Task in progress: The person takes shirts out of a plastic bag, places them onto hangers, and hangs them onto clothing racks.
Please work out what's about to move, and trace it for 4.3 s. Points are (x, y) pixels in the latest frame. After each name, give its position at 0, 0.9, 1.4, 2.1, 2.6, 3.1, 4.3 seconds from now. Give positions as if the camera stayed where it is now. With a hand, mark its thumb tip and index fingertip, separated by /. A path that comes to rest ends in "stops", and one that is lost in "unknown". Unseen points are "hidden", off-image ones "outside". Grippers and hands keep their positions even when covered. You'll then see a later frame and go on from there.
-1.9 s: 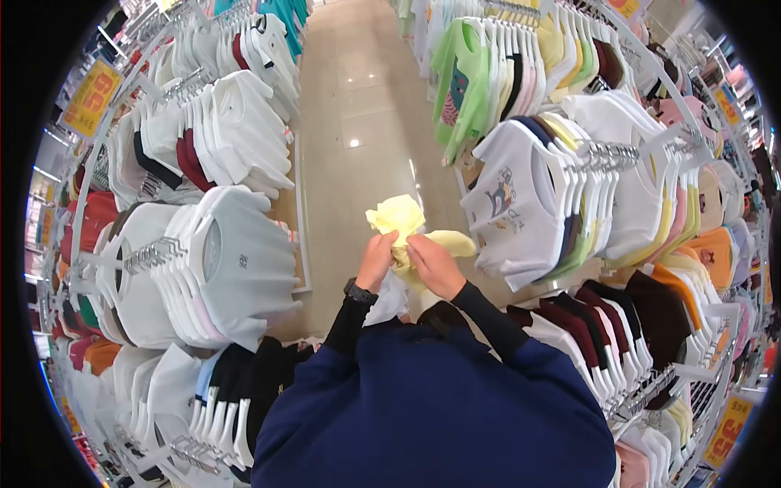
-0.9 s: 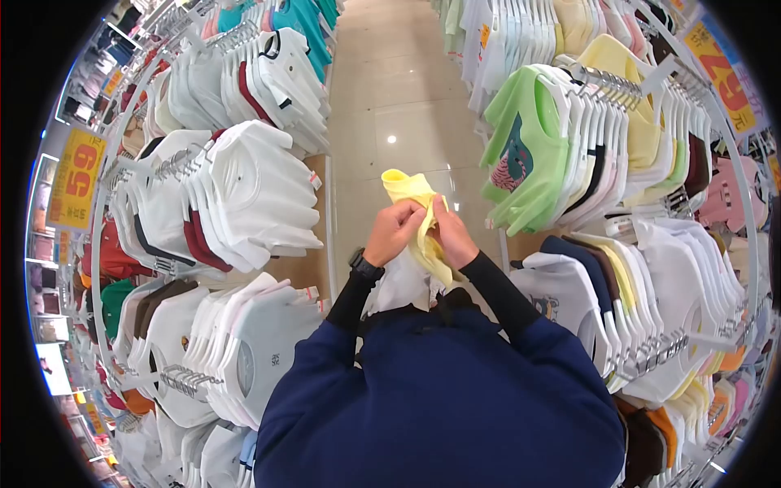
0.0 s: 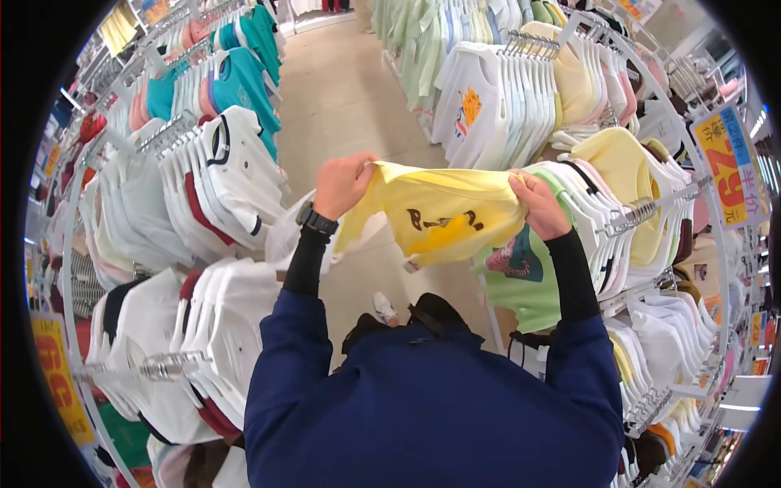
yellow T-shirt with bear print: (439, 213) (444, 117) (450, 96) (419, 64) (427, 50) (436, 39) (445, 57)
translucent plastic bag: (290, 234) (403, 127) (401, 89) (388, 58) (393, 45) (393, 25) (402, 35)
white plastic hanger: hidden (495, 40) (495, 40) (489, 34) (471, 69) (438, 50) (462, 67)
left hand: (371, 164)/(372, 164) (421, 89)/(421, 86) (435, 72)/(436, 73) (424, 56)/(425, 56) (441, 35)/(441, 34) (442, 37)/(447, 33) (439, 31)/(451, 17)
right hand: (511, 178)/(499, 182) (476, 117)/(475, 122) (496, 101)/(501, 96) (487, 62)/(498, 64) (456, 99)/(460, 105) (430, 66)/(433, 75) (452, 81)/(469, 87)

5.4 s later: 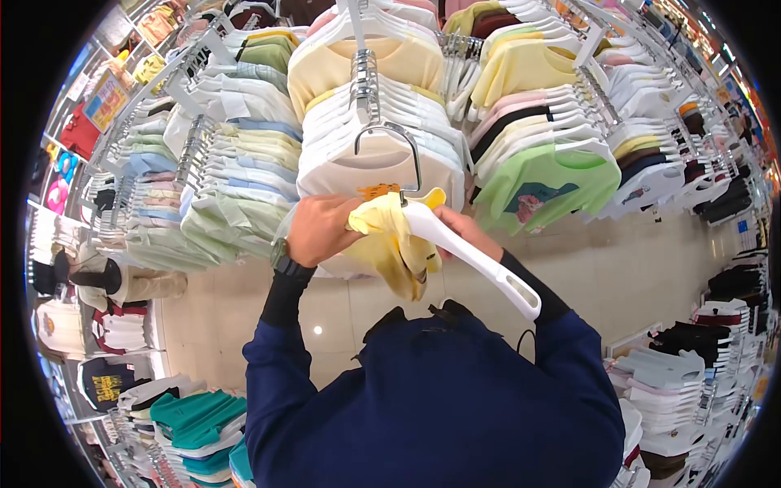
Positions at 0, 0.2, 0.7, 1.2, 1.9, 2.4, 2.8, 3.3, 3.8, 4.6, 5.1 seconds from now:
yellow T-shirt with bear print: (397, 244) (392, 246) (386, 229) (396, 228) (421, 230) (437, 201) (436, 199) (431, 218) (415, 231) (401, 225) (392, 220)
translucent plastic bag: (330, 265) (278, 241) (307, 278) (325, 274) (342, 271) (319, 255) (326, 257) (326, 267) (313, 265) (298, 259) (311, 260)
white plastic hanger: (417, 217) (412, 224) (338, 193) (355, 197) (426, 180) (478, 153) (483, 146) (458, 149) (404, 166) (386, 160) (376, 152)
left hand: (369, 226)/(358, 213) (365, 232)/(356, 217) (313, 224)/(302, 216) (327, 229)/(314, 226) (363, 215)/(345, 211) (294, 205)/(286, 198) (325, 209)/(317, 207) (327, 209)/(310, 189) (350, 206)/(337, 196) (336, 201)/(323, 190) (329, 189)/(319, 185)
right hand: (432, 236)/(424, 229) (423, 239)/(421, 220) (484, 219)/(485, 209) (470, 224)/(474, 216) (447, 194)/(450, 184) (495, 169)/(496, 160) (500, 164)/(500, 156) (489, 166)/(488, 156) (478, 191)/(481, 170) (459, 179)/(458, 170) (434, 172)/(439, 159)

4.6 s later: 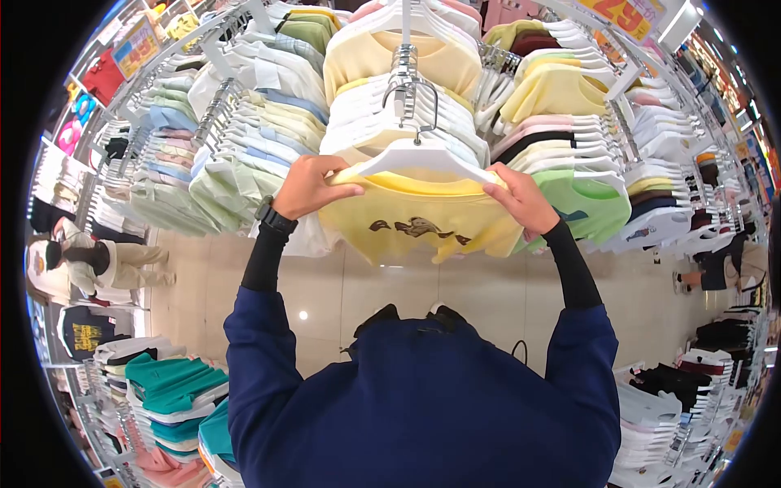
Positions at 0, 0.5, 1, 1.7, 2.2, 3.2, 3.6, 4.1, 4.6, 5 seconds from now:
yellow T-shirt with bear print: (417, 222) (407, 216) (396, 203) (396, 203) (400, 201) (400, 201) hidden hidden hidden hidden
translucent plastic bag: (311, 238) (320, 242) (314, 228) (316, 236) (362, 233) (626, 313) (651, 315) (673, 306) (695, 305) (706, 297)
white plastic hanger: (416, 155) (404, 146) (401, 149) (404, 148) (404, 148) (404, 148) hidden hidden hidden hidden
pink T-shirt: hidden hidden hidden hidden hidden (627, 315) (651, 307) (671, 300) (692, 297) (705, 295)
left hand: (360, 187)/(348, 173) (351, 174)/(341, 169) (345, 177)/(333, 167) (322, 193)/(316, 187) (365, 263)/(386, 245) (633, 302)/(630, 298) (669, 307)/(665, 306) (701, 319)/(705, 320) (705, 303)/(707, 306) (719, 284)/(718, 286)
right hand: (485, 187)/(484, 178) (459, 176)/(465, 165) (451, 184)/(460, 168) (471, 205)/(479, 193) (423, 290)/(430, 271) (637, 321)/(638, 316) (637, 317)/(639, 312) (641, 332)/(647, 327) (683, 312)/(684, 308) (698, 294)/(697, 294)

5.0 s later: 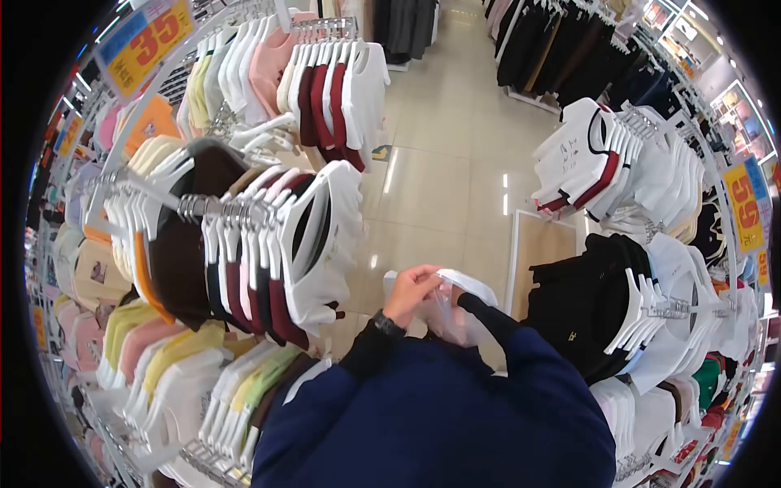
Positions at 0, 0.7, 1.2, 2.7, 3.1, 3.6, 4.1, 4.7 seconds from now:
translucent plastic bag: (454, 307) (443, 180) (440, 82) (373, 13) (332, 14) (264, 26) (238, 34) (194, 64)
pink T-shirt: (447, 315) (470, 130) (492, 54) (358, 1) (320, 12) (264, 22) (221, 32) (173, 77)
left hand: (438, 279)/(444, 272) (411, 154)/(412, 147) (439, 90)/(450, 89) (346, 5)/(352, 8) (316, 4)/(312, 9) (274, 15)/(268, 16) (223, 38)/(217, 43) (171, 78)/(171, 81)
right hand: (441, 292)/(440, 279) (492, 127)/(485, 128) (508, 46)/(502, 44) (360, 1)/(354, 3) (319, 12)/(316, 19) (264, 22)/(263, 27) (213, 27)/(212, 31) (171, 75)/(170, 78)

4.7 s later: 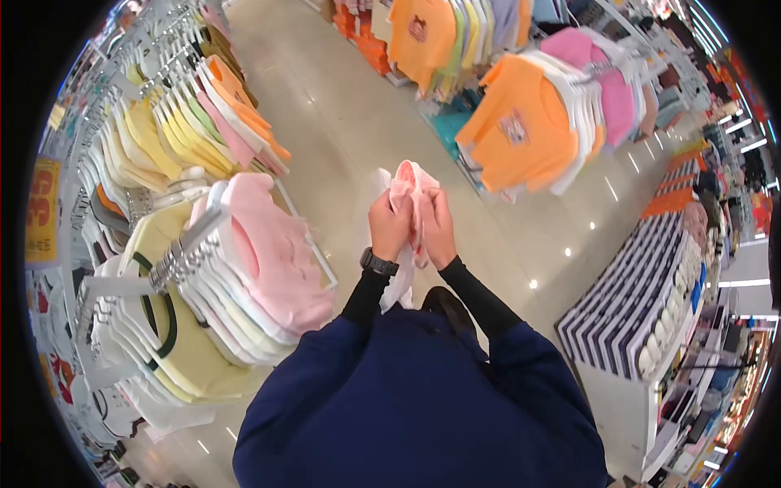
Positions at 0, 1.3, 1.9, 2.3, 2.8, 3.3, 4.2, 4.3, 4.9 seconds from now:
translucent plastic bag: (393, 278) (314, 29) (300, 9) outside outside outside outside stops
pink T-shirt: (412, 201) outside outside outside outside outside outside stops
left hand: (411, 192)/(410, 191) outside/(330, 1) outside outside outside outside outside outside outside
right hand: (417, 196)/(423, 192) outside outside outside outside outside outside outside outside

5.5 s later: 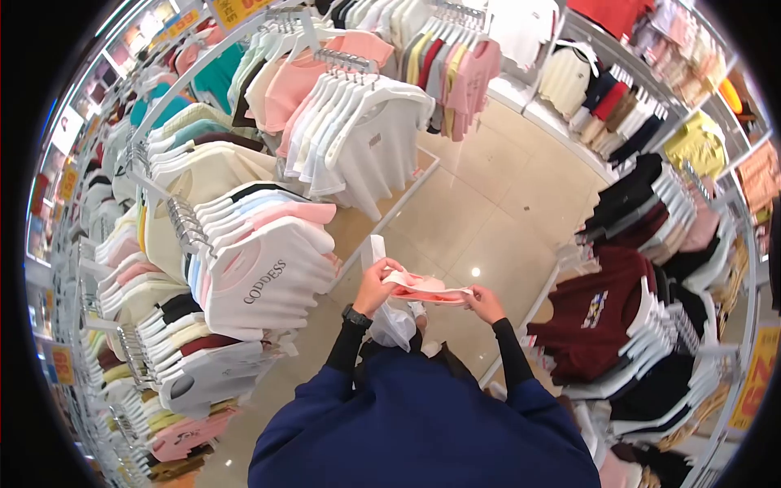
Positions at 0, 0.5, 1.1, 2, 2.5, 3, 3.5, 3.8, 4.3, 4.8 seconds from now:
translucent plastic bag: (393, 322) (389, 244) (414, 200) (384, 192) (421, 182) (424, 203) (422, 215) (417, 217) (419, 237) (423, 229)
pink T-shirt: (427, 290) (398, 206) (397, 174) (379, 159) (412, 145) (426, 148) (408, 182) (405, 185) (411, 164) (409, 157)
white plastic hanger: (376, 93) (376, 93) (375, 86) (420, 146) (427, 126) (423, 134) (401, 148) (387, 168) (393, 185) (391, 147)
left hand: (401, 276)/(401, 271) (399, 195)/(396, 196) (367, 173)/(364, 174) (412, 154)/(404, 144) (395, 167)/(375, 152) (414, 151)/(402, 150) (399, 171)/(383, 161) (389, 190)/(374, 181) (386, 201)/(375, 191) (390, 176)/(376, 180)
right hand: (463, 293)/(465, 296) (420, 153)/(416, 129) (386, 96)/(379, 86) (421, 156)/(407, 141) (430, 140)/(418, 131) (439, 134)/(428, 128) (426, 170)/(414, 166) (409, 153)/(404, 145) (415, 125)/(406, 124) (415, 134)/(400, 129)

